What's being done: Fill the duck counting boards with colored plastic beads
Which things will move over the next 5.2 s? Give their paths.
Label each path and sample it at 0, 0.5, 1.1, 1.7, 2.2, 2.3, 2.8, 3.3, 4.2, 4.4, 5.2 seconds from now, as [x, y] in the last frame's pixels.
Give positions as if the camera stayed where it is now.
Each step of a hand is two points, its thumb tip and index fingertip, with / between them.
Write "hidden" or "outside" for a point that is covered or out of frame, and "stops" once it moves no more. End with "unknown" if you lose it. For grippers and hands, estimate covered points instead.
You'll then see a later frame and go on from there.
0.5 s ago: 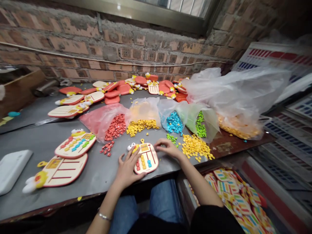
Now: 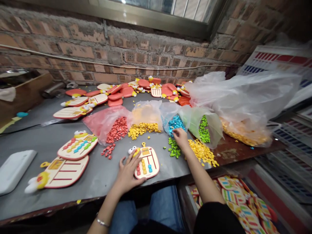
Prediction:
green plastic bead: hidden hidden hidden hidden hidden hidden [173, 144] [151, 149] [157, 172] stops
left hand: [143, 176]/[143, 159] [144, 178]/[144, 159] [143, 177]/[144, 160] [144, 177]/[143, 160] [144, 177]/[144, 159] [144, 177]/[144, 159] [143, 176]/[144, 159] [151, 180]/[153, 162] [149, 178]/[154, 165] stops
right hand: [173, 133]/[171, 133] [151, 149]/[149, 151] [156, 151]/[156, 153] [150, 149]/[148, 150] [150, 156]/[150, 159] [149, 157]/[149, 160] [172, 146]/[170, 145] [152, 151]/[149, 151] [154, 148]/[153, 149] [151, 153]/[150, 154] [163, 145]/[161, 145]

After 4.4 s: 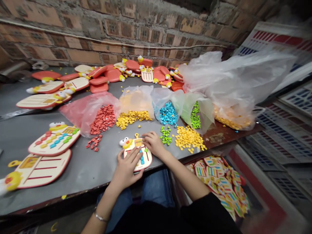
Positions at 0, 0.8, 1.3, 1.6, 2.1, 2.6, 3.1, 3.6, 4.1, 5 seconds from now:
right hand: [142, 142]/[141, 143] [154, 133]/[152, 133] [152, 137]/[151, 138] [160, 127]/[157, 128] [144, 141]/[144, 143] [173, 131]/[172, 132] [173, 136]/[171, 137] [173, 139]/[172, 141] [144, 140]/[144, 143] [144, 144]/[143, 139]

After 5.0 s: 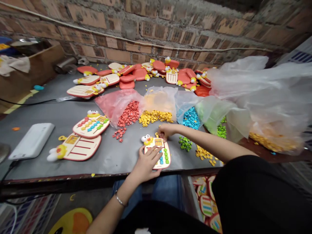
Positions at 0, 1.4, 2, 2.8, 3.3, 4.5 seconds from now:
duck counting board with colored beads: [157, 153] [157, 153] [157, 153] [157, 153] [157, 154] [144, 181]
left hand: [161, 169]/[164, 154] [161, 169]/[164, 155] [161, 169]/[164, 155] [162, 169]/[164, 155] [162, 168]/[163, 151] [140, 187]/[145, 175]
right hand: [164, 145]/[163, 140] [164, 142]/[163, 143] [161, 143]/[163, 140] [162, 144]/[163, 140] [165, 149]/[163, 139] [148, 183]/[144, 176]

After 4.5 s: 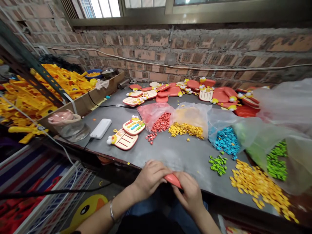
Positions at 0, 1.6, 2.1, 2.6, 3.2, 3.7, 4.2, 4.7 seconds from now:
cream and red duck counting board: [132, 101] hidden [129, 98] [179, 154] [179, 162] stops
red plastic bead: hidden hidden hidden hidden hidden [170, 135] [183, 149] [179, 157]

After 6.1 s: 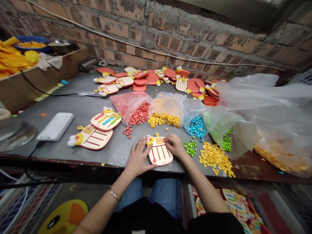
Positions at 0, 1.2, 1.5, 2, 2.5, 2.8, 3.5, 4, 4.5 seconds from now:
right hand: [165, 142]/[164, 144] [136, 136]/[133, 136] [165, 138]/[166, 138] [164, 138]/[164, 140] [166, 144]/[165, 142] [158, 146]/[157, 145] [124, 135]/[123, 136] [167, 138]/[166, 139] [166, 145]/[166, 149]

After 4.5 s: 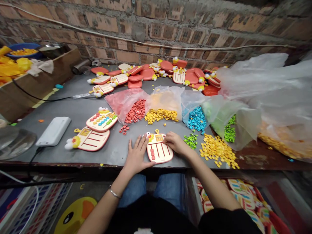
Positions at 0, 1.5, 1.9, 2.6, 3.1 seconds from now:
left hand: [155, 161]/[149, 138] [159, 162]/[154, 140] [159, 163]/[155, 141] [159, 164]/[159, 151] [158, 164]/[158, 154]
right hand: [164, 141]/[164, 145] [164, 142]/[164, 144] [157, 149]/[157, 146] [159, 127]/[158, 127] [166, 144]/[165, 146]

